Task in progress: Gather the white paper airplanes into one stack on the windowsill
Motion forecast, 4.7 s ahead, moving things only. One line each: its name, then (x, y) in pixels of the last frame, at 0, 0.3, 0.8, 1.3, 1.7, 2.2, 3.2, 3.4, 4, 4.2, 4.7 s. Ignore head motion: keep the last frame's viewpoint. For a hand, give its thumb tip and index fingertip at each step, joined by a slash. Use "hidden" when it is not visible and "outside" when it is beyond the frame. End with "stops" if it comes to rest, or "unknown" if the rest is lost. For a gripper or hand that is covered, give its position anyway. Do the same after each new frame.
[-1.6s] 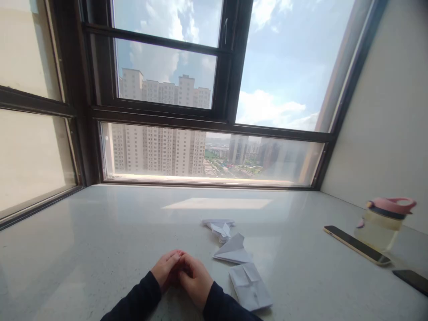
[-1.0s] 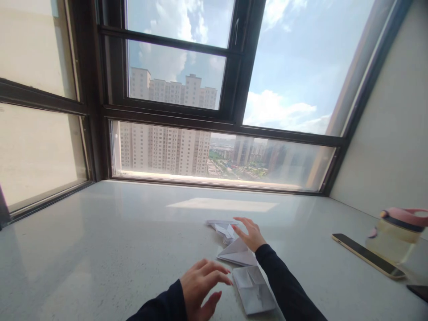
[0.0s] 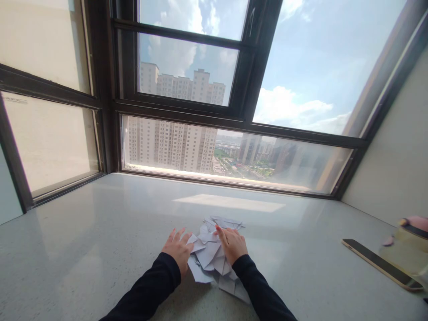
pile of white folded paper airplanes: (213, 257) (210, 257) (204, 269) (200, 271) (201, 266) (204, 266) (199, 263) (201, 267) stops
small white folded paper airplane: hidden hidden hidden hidden (187, 216) (187, 216) (187, 216) (187, 216) (187, 216) (187, 216) (172, 205)
left hand: (188, 260)/(196, 252) (172, 241)/(187, 230) (205, 283)/(197, 241) (194, 260)/(194, 228) (190, 250)/(198, 230) (204, 276)/(196, 239) (194, 269)/(195, 239) (191, 266)/(194, 239) (190, 250)/(191, 228) (207, 282)/(205, 244) (208, 289)/(205, 249)
right hand: (217, 231)/(214, 236) (229, 227)/(229, 221) (206, 267)/(209, 233) (209, 250)/(203, 239) (223, 234)/(229, 222) (220, 234)/(221, 226) (198, 216)/(198, 212) (212, 227)/(207, 220) (208, 228)/(207, 228) (187, 226)/(194, 213) (208, 205)/(206, 201)

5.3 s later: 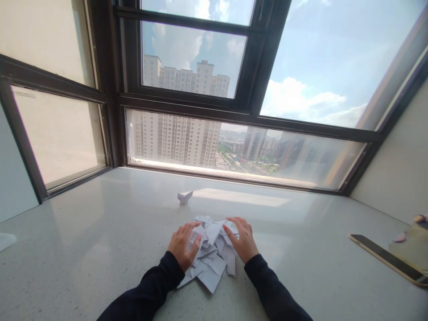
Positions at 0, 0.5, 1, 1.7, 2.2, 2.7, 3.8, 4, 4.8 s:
pile of white folded paper airplanes: (209, 253) (205, 253) (203, 252) (209, 252) (208, 246) (206, 247) (207, 247) (217, 238) (203, 246)
left hand: (197, 241)/(201, 227) (192, 229)/(192, 215) (181, 206)/(187, 200) (209, 276)/(203, 228) (190, 242)/(200, 223) (197, 238)/(194, 218) (196, 238)/(204, 224) (193, 236)/(197, 220) (195, 236)/(190, 221)
right hand: (226, 228)/(227, 220) (221, 229)/(220, 219) (223, 229)/(223, 223) (215, 236)/(218, 218) (223, 231)/(218, 226) (233, 235)/(222, 239) (214, 242)/(213, 230) (233, 231)/(231, 222) (228, 226)/(230, 222)

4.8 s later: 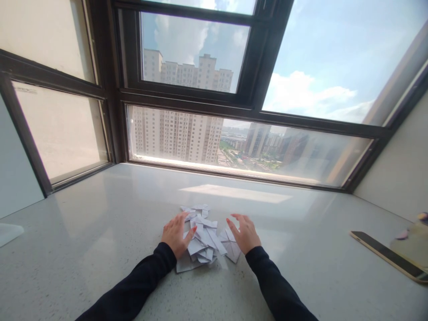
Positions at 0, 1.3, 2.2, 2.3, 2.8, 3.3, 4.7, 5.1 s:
left hand: (194, 230)/(189, 215) (194, 230)/(196, 215) (190, 230)/(197, 219) (189, 223)/(193, 216) (199, 256)/(196, 218) (192, 226)/(190, 213) (180, 213)/(185, 212) (182, 218)/(185, 211)
right hand: (227, 221)/(229, 217) (206, 238)/(219, 212) (217, 224)/(220, 211) (216, 225)/(221, 213) (219, 223)/(215, 217) (204, 243)/(208, 221) (214, 228)/(214, 224) (217, 224)/(216, 212)

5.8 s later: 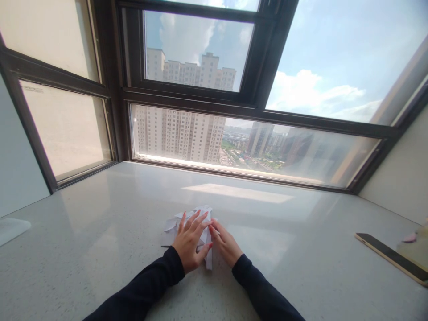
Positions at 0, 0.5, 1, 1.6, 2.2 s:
pile of white folded paper airplanes: (198, 232) (191, 228) (170, 227) (166, 223) (145, 223)
left hand: (208, 246)/(213, 223) (220, 267)/(226, 241) (198, 248)/(201, 229) (189, 231)/(195, 218) (169, 225)/(176, 213)
right hand: (211, 229)/(208, 219) (219, 211)/(216, 208) (194, 206)/(193, 213) (207, 240)/(205, 232) (204, 243)/(203, 237)

